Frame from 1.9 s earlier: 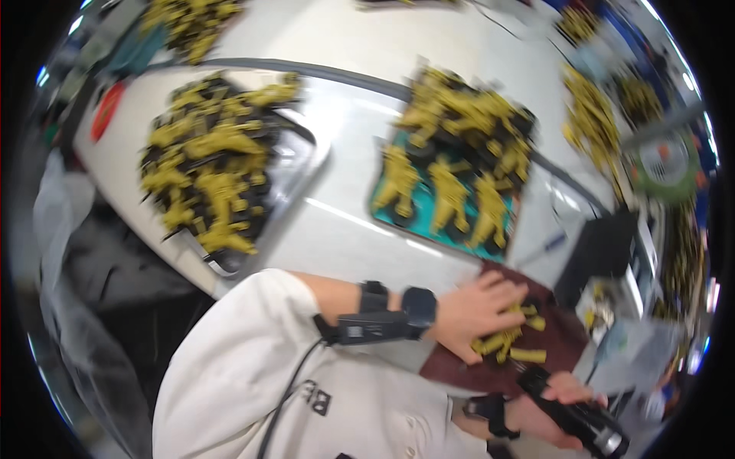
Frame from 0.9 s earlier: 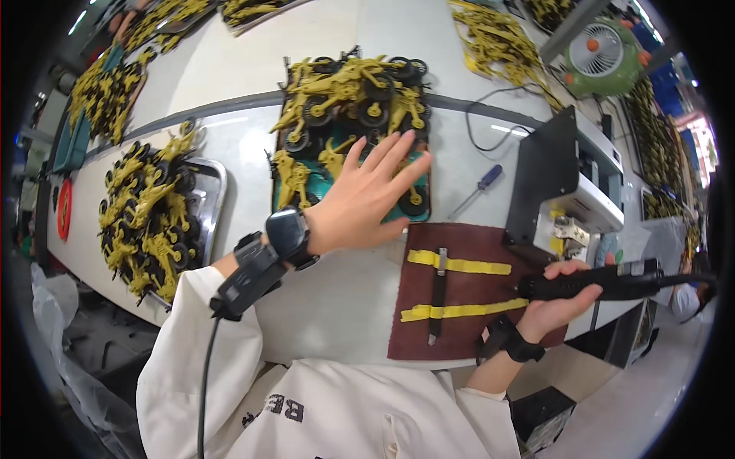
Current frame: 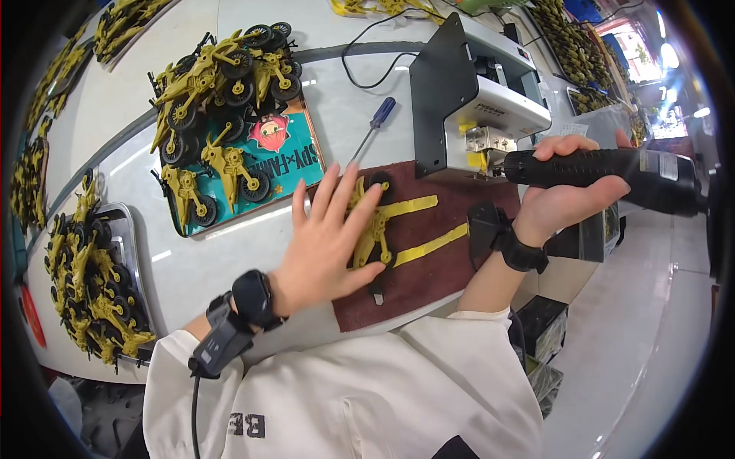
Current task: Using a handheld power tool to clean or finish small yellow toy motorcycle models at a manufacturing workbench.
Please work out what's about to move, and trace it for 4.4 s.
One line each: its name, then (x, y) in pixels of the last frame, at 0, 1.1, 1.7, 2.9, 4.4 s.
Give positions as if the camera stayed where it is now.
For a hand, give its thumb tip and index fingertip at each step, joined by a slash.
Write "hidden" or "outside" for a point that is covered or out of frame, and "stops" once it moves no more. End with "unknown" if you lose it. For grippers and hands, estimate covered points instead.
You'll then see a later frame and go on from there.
black electric screwdriver: (603, 174) (547, 277) (521, 239) (557, 271) (582, 181)
yellow toy motorcycle: (372, 224) (395, 239) (389, 232) stops
left hand: (377, 263)/(384, 197) (390, 279)/(392, 210) (390, 276)/(388, 209) (384, 276)/(383, 216) (388, 284)/(381, 209)
right hand: (632, 193)/(616, 129) (568, 338)/(588, 206) (545, 299)/(529, 176) (591, 350)/(612, 189) (635, 193)/(606, 136)

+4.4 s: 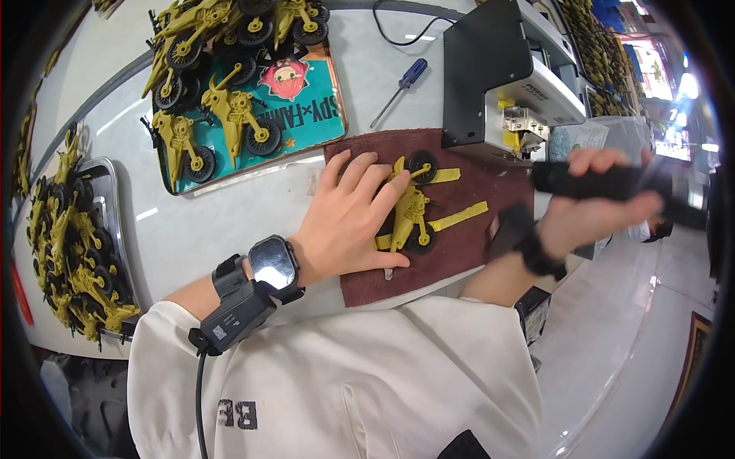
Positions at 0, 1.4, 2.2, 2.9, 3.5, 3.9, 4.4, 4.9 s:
black electric screwdriver: (614, 184) (611, 276) (580, 200) (578, 183) (611, 183) (552, 309) (544, 283) (540, 217)
right hand: (664, 210)/(640, 147) (629, 351)/(661, 239) (611, 270)/(616, 137) (609, 243)/(580, 121) (649, 216)/(616, 136) (541, 384)/(590, 260) (536, 342)/(559, 235) (587, 207)/(551, 183)

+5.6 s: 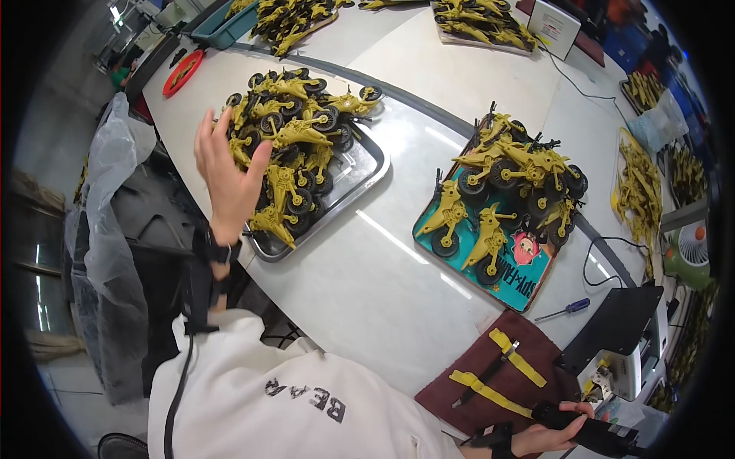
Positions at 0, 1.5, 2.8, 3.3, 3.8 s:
black electric screwdriver: (588, 431) (595, 414) hidden hidden hidden
steel tray: (308, 172) (259, 78) (39, 146) (279, 139) (264, 167)
pile of yellow toy motorcycles: (287, 143) (235, 47) (90, 288) stops
left hand: (268, 145)/(232, 113) (198, 162)/(192, 154) (39, 153)/(40, 150) (240, 204)/(246, 196) (353, 230)/(331, 183)
right hand: (593, 415)/(583, 404) (588, 401)/(607, 392) (600, 415)/(592, 409) (595, 421)/(583, 418) (596, 420)/(578, 415)

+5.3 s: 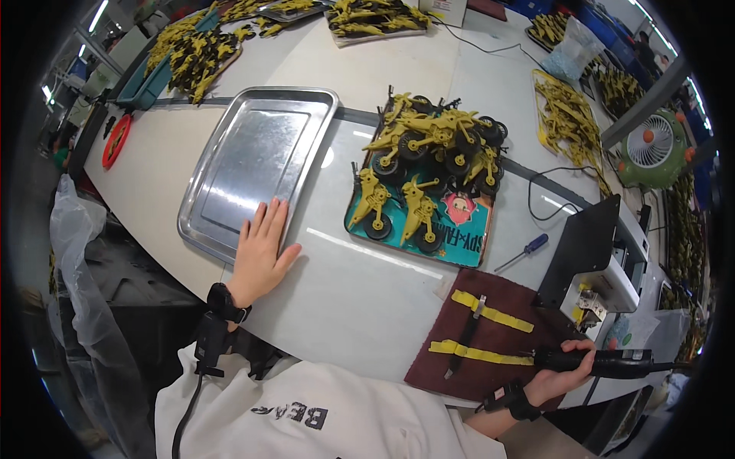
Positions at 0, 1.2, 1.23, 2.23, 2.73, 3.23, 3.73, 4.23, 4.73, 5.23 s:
black electric screwdriver: (595, 363) (598, 364) (597, 364) (612, 403) (646, 356) (582, 390) (574, 387) (576, 370) (647, 350) (578, 377)
yellow toy motorcycle: (420, 213) (423, 209) (423, 210) (478, 332) (490, 337) stops
steel tray: (260, 172) (279, 185) stops
left hand: (295, 249)/(283, 205) (408, 223)/(438, 193) (409, 225)/(440, 193) (453, 352)/(496, 321) (466, 366)/(508, 311) unknown
right hand: (596, 353)/(611, 337) (596, 351)/(612, 342) (596, 352)/(612, 343) (617, 434)/(648, 383) (656, 346)/(667, 325) (568, 420)/(615, 349) (563, 416)/(609, 356) (547, 378)/(589, 335) (656, 336)/(668, 322) (563, 407)/(621, 338)

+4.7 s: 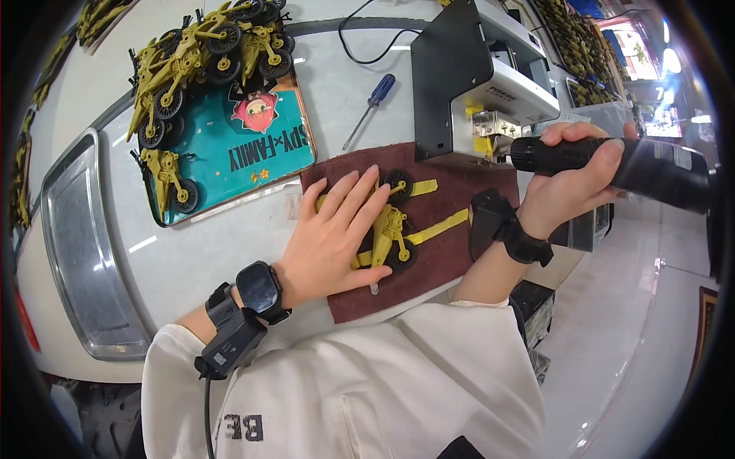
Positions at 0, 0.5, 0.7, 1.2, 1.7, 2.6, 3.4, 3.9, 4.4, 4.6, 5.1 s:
black electric screwdriver: (609, 164) (536, 254) (523, 228) (502, 213) (614, 192) (527, 158) (570, 265) (492, 325) (606, 265) (609, 181) (535, 318)
yellow toy motorcycle: (389, 225) (372, 230) (364, 225) (360, 216) (377, 216) (367, 215) (375, 221) (360, 233) (371, 230) hidden hidden
right hand: (619, 146)/(620, 123) (535, 315)/(574, 168) (508, 272)/(548, 141) (457, 246)/(516, 143) (647, 198)/(643, 152) (478, 147)/(503, 111) (590, 301)/(610, 191) (474, 343)/(446, 297) (635, 313)/(652, 216) (629, 160)/(633, 142) (541, 371)/(591, 264)

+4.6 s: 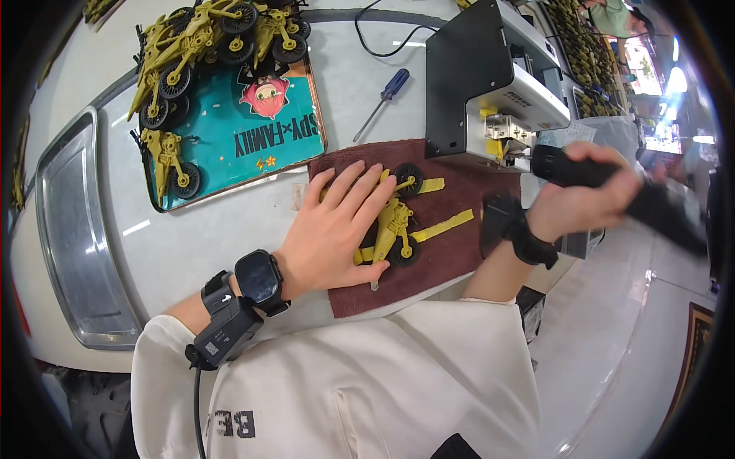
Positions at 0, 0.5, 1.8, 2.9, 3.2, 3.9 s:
black electric screwdriver: (614, 189) (541, 318) (549, 221) (523, 219) (510, 219) (502, 195)
yellow toy motorcycle: hidden hidden (64, 262) (68, 385) (68, 385) hidden
steel tray: (83, 232) (83, 232) (83, 232) (83, 271) (78, 277) (78, 268)
right hand: (636, 171)/(639, 154) (544, 370)/(596, 268) (566, 211)/(564, 181) (570, 202)/(540, 196) (564, 199)/(540, 190) (557, 169)/(555, 152)

